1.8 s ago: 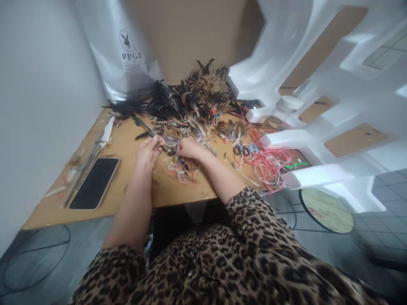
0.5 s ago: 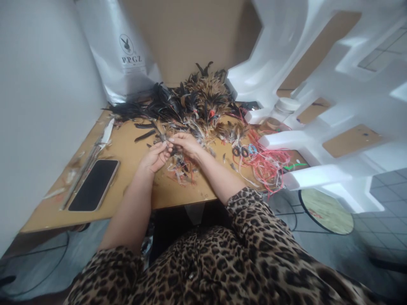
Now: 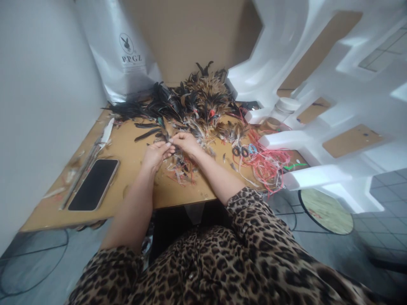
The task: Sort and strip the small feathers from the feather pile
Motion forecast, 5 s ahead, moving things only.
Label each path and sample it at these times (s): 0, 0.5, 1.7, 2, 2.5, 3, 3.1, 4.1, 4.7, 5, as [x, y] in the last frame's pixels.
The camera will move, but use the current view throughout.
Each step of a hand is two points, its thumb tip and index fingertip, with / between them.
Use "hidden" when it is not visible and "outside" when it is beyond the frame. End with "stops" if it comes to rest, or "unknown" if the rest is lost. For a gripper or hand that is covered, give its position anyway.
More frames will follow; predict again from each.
small bunch of dark and brown feathers: [167, 130] [143, 126] [158, 133] [162, 133] [159, 132] [164, 132] [164, 132] [141, 127] [154, 131] [161, 133]
left hand: [171, 144]/[172, 145] [156, 137]/[157, 138] [167, 143]/[167, 143] [170, 145]/[171, 145] [167, 143]/[168, 143] [170, 145]/[171, 145] [171, 145]/[171, 146] [155, 137]/[155, 140] [164, 141]/[164, 143] [169, 144]/[170, 144]
right hand: [169, 140]/[171, 141] [171, 143]/[170, 142] [176, 131]/[180, 134] [174, 133]/[177, 136] [169, 139]/[173, 141] [170, 140]/[173, 143] [170, 140]/[173, 142] [177, 152]/[176, 153] [173, 139]/[173, 140] [171, 139]/[171, 139]

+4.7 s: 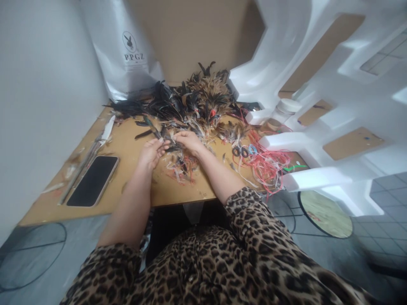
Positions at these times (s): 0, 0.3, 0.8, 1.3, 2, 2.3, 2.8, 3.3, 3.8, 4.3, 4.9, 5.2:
small bunch of dark and brown feathers: [154, 129] [161, 131] [164, 130] [165, 128] [145, 125] [147, 125] [155, 126] [168, 132] [174, 133] [176, 138] [157, 128] [161, 128]
left hand: [164, 139]/[164, 141] [169, 142]/[170, 142] [171, 142]/[171, 143] [171, 142]/[172, 143] [156, 136]/[157, 137] [158, 136]/[158, 138] [164, 139]/[165, 141] [173, 143]/[172, 143] [176, 146]/[176, 149] [178, 150]/[177, 151] [166, 140]/[167, 141] [167, 140]/[168, 141]
right hand: [173, 138]/[173, 139] [171, 137]/[171, 137] [170, 138]/[171, 138] [170, 137]/[172, 139] [178, 145]/[178, 145] [184, 151]/[181, 151] [181, 152]/[181, 152] [182, 153]/[181, 153] [181, 148]/[181, 149] [180, 147]/[182, 148] [182, 152]/[181, 151] [183, 154]/[180, 152]

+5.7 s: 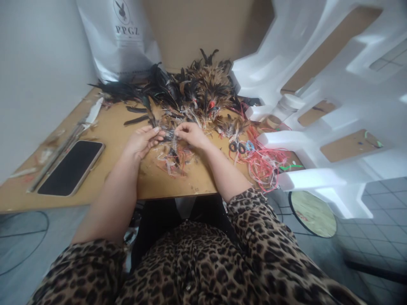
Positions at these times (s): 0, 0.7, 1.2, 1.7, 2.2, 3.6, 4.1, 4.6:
small bunch of dark and brown feathers: [151, 114] [146, 113] [159, 117] [160, 119] [163, 121] [162, 119] [152, 115] [153, 116]
left hand: [160, 130]/[161, 131] [159, 129]/[160, 127] [166, 135]/[169, 135] [166, 135]/[168, 134] [168, 137]/[169, 136] [168, 136]/[168, 135] [162, 130]/[163, 131] [163, 132]/[163, 131]
right hand: [175, 133]/[176, 135] [166, 132]/[165, 132] [168, 132]/[170, 133] [170, 125]/[172, 128] [170, 126]/[172, 128] [167, 129]/[169, 129] [177, 140]/[177, 141] [174, 135]/[176, 138]

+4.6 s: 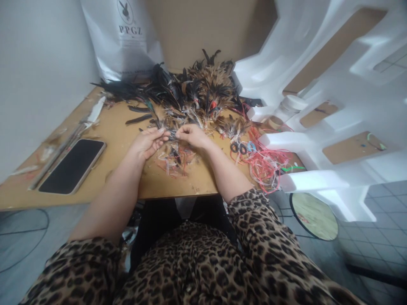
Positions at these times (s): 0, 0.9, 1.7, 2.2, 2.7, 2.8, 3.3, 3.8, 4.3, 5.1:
small bunch of dark and brown feathers: [155, 115] [153, 115] [155, 116] [163, 117] [163, 118] [162, 118] [153, 113] [151, 113] [150, 113] [147, 113]
left hand: [164, 131]/[165, 131] [164, 131]/[164, 130] [167, 131]/[166, 129] [171, 133]/[172, 134] [171, 134]/[172, 135] [169, 132]/[170, 133] [166, 129]/[166, 130] [164, 128]/[165, 129] stops
right hand: [176, 135]/[177, 138] [181, 121]/[179, 121] [166, 136]/[165, 134] [171, 128]/[172, 130] [171, 128]/[173, 131] [172, 129]/[173, 132] [173, 144]/[169, 145] [175, 144]/[173, 145] [177, 143]/[177, 145] [173, 131]/[178, 136]

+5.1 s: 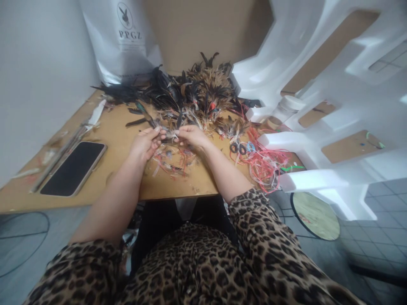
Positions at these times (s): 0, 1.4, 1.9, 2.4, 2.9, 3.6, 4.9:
small bunch of dark and brown feathers: [147, 115] [164, 121] [163, 123] [156, 119] [157, 119] [164, 122] [160, 120]
left hand: [161, 129]/[162, 129] [172, 137]/[173, 139] [174, 138]/[174, 141] [166, 133]/[167, 135] [167, 134]/[169, 135] [173, 137]/[174, 139] [169, 135]/[170, 137]
right hand: [173, 132]/[177, 137] [171, 130]/[174, 133] [178, 123]/[180, 127] [196, 144]/[193, 143] [196, 142]/[196, 143] [173, 133]/[175, 133] [194, 147]/[192, 147]

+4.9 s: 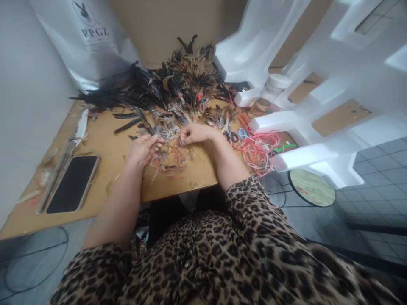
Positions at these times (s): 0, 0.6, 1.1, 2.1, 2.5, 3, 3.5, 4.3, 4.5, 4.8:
small bunch of dark and brown feathers: [146, 123] [146, 122] [147, 123] [143, 121] [145, 122] [149, 122] [150, 121] [152, 122] stops
right hand: [185, 144]/[184, 144] [195, 147]/[195, 147] [172, 129]/[176, 131] [158, 128]/[162, 133] [159, 128]/[161, 130] [158, 131]/[159, 132] [155, 135]/[158, 137] [156, 136]/[158, 138] [157, 137]/[159, 140] [159, 138]/[160, 140]

